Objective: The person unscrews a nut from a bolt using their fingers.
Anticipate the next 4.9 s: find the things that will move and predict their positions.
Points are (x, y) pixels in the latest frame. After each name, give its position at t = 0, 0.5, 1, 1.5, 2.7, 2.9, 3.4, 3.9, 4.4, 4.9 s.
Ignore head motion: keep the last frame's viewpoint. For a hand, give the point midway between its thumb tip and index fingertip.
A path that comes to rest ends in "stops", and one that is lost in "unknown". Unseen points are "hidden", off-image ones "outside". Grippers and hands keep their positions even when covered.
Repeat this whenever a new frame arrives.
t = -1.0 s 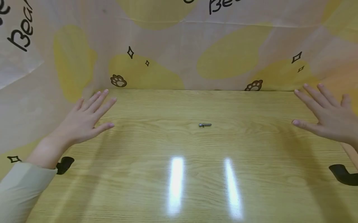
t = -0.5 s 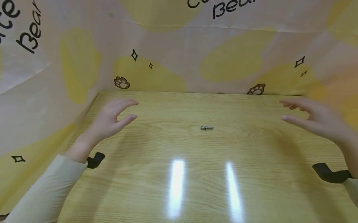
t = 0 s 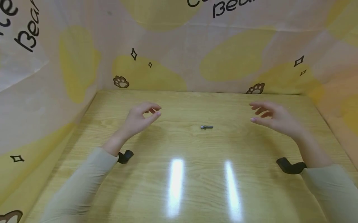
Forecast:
left hand: (159, 111) (178, 120) (191, 124) (197, 124) (201, 127) (201, 127) (201, 126) (199, 126) (197, 127) (196, 128)
right hand: (248, 112) (225, 118) (213, 122) (207, 124) (203, 128) (203, 128) (202, 128) (201, 129) (200, 126) (199, 126)

